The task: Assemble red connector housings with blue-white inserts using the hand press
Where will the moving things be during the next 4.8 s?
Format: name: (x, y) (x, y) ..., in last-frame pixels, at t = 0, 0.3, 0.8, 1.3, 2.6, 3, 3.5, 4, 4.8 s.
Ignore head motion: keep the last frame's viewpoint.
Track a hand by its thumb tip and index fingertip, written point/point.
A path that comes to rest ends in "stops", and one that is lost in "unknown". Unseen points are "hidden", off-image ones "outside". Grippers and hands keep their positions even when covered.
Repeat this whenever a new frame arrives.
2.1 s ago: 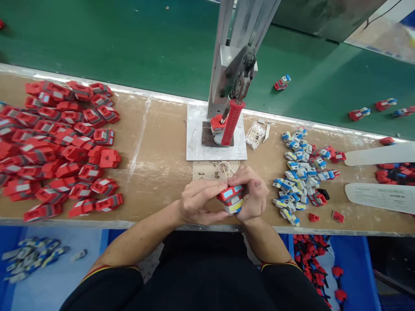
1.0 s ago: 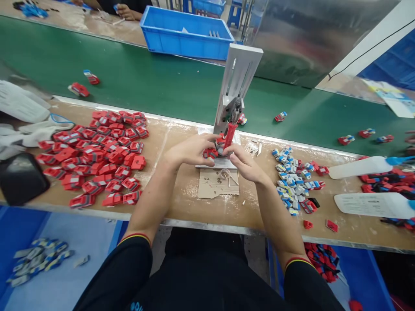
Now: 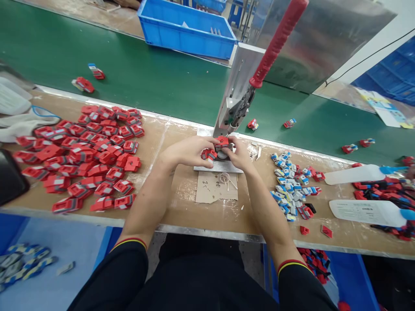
red housing with blue-white insert (first assembly): (208, 155) (204, 132) (186, 107) (205, 125) (222, 142) (222, 143) hidden hidden (222, 142)
red housing with blue-white insert (second assembly): (222, 142) (243, 150) (268, 142) (246, 126) hidden (290, 142) stops
red-handled press lever: (278, 41) (278, 41) (278, 41) (278, 41) (254, 141) (244, 147) hidden hidden (233, 141)
left hand: (212, 166)/(214, 158) (211, 145)/(208, 134) (178, 104)/(183, 106) (213, 136)/(205, 123) (223, 149)/(225, 136) (223, 150)/(226, 136) unknown
right hand: (223, 150)/(224, 139) (241, 153)/(243, 147) (267, 142)/(265, 132) (248, 125)/(246, 117) (239, 150)/(235, 151) (248, 159)/(232, 157) (207, 138)/(212, 149) (206, 142)/(211, 152) (224, 187)/(224, 182)

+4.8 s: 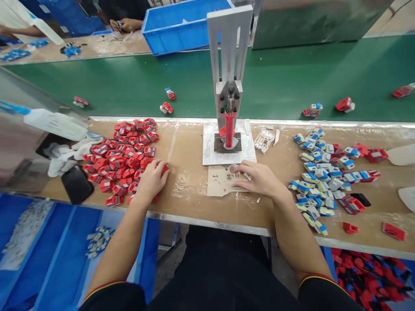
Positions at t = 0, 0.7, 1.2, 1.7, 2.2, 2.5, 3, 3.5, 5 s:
red connector housing: (163, 169) (210, 156) (219, 165) (218, 169) (219, 174) stops
thin cotton swab: hidden (233, 170) (243, 165) (235, 167) (223, 172) (222, 171) (227, 171) (241, 165) (229, 177)
left hand: (169, 170)/(170, 168) (216, 163)/(211, 151) (225, 175)/(220, 161) (218, 157)/(217, 163) (219, 157)/(225, 169) (219, 155)/(226, 171) (219, 155)/(226, 171) (216, 153)/(223, 170) (217, 156)/(223, 172)
right hand: (234, 180)/(234, 174) (235, 168)/(234, 173) (246, 164)/(247, 168) (244, 166)/(250, 168) (229, 170)/(235, 174) (228, 171)/(233, 173) (232, 171)/(236, 174) (246, 164)/(249, 167) (234, 176)/(237, 179)

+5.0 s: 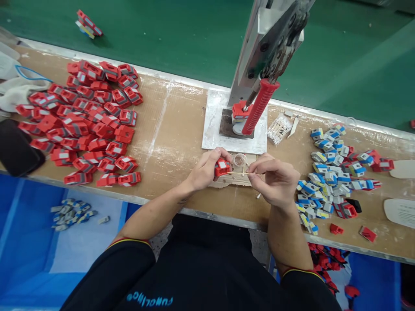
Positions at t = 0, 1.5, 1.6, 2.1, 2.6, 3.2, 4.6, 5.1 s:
red connector housing: (222, 168) (226, 151) (225, 153) (226, 148) (228, 153) (242, 174) (216, 129) (224, 129)
blue-white insert: hidden (291, 158) (277, 160) (243, 160) (239, 163) (247, 186) (215, 142) (223, 140)
left hand: (229, 144)/(228, 164) (228, 166)/(219, 144) (228, 167)/(220, 146) (228, 162)/(221, 154) (226, 166)/(232, 165) (243, 193)/(241, 169) (213, 150)/(217, 126) (222, 146)/(231, 135)
right hand: (245, 173)/(250, 179) (276, 170)/(289, 150) (264, 176)/(274, 148) (235, 167)/(241, 152) (227, 172)/(236, 157) (287, 188)/(248, 156) (266, 145)/(244, 139) unknown

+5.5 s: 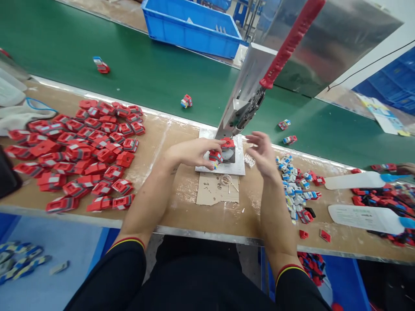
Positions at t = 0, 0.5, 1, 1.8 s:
red housing with blue-white insert (first assembly): (227, 144) (248, 151) (286, 152) (255, 127)
red connector housing: (215, 155) (217, 144) (218, 136) (224, 142)
blue-white insert: (214, 162) (214, 152) (216, 145) hidden
left hand: (214, 168)/(219, 160) (213, 156)/(219, 140) (215, 148)/(220, 133) (225, 149)/(225, 135)
right hand: (245, 146)/(250, 132) (250, 153)/(246, 146) (284, 154)/(274, 144) (284, 103)/(287, 93)

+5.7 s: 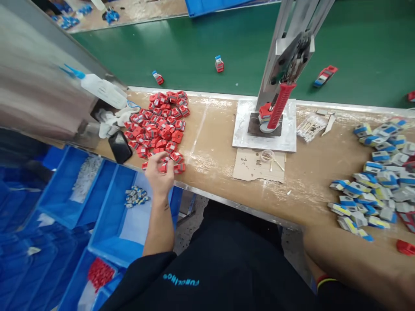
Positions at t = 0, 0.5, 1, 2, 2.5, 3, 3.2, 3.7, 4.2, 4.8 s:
red connector housing: (163, 168) (165, 170) (174, 156) (247, 137) (242, 140) (253, 150) (254, 152) (255, 152) (253, 151) (249, 147)
thin cotton swab: hidden hidden hidden (265, 157) (283, 149) (268, 150) (267, 149) (264, 149) (282, 148) (281, 149)
left hand: (172, 160)/(167, 153) (166, 173)/(165, 167) (182, 156)/(170, 147) (254, 145)/(248, 130) (248, 143)/(239, 137) (250, 130)/(265, 156) (249, 134)/(268, 158) (251, 136)/(268, 160) (249, 133)/(263, 155) (248, 125)/(259, 148)

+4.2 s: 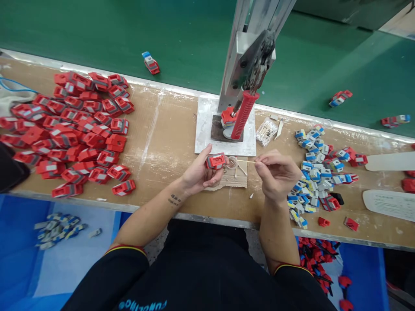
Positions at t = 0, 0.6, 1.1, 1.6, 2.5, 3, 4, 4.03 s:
red connector housing: (217, 161) (213, 157) (219, 164) (218, 164) (205, 158) (207, 155) (219, 161) (220, 160)
blue-white insert: hidden hidden hidden hidden (316, 173) (333, 156) (231, 167) (230, 167)
thin cotton swab: (246, 161) (245, 160) (228, 169) (233, 167) hidden hidden hidden hidden
left hand: (211, 140)/(227, 166) (210, 133)/(223, 158) (218, 137)/(225, 164) (218, 138)/(222, 164) (200, 130)/(215, 150) (200, 143)/(216, 148) (218, 152)/(224, 152) (218, 153)/(224, 152)
right hand: (250, 161)/(254, 166) (250, 161)/(253, 166) (234, 169)/(240, 173) (241, 167)/(245, 172) (312, 175)/(306, 166) (322, 166)/(336, 148) (231, 168)/(227, 165) (231, 168)/(226, 165)

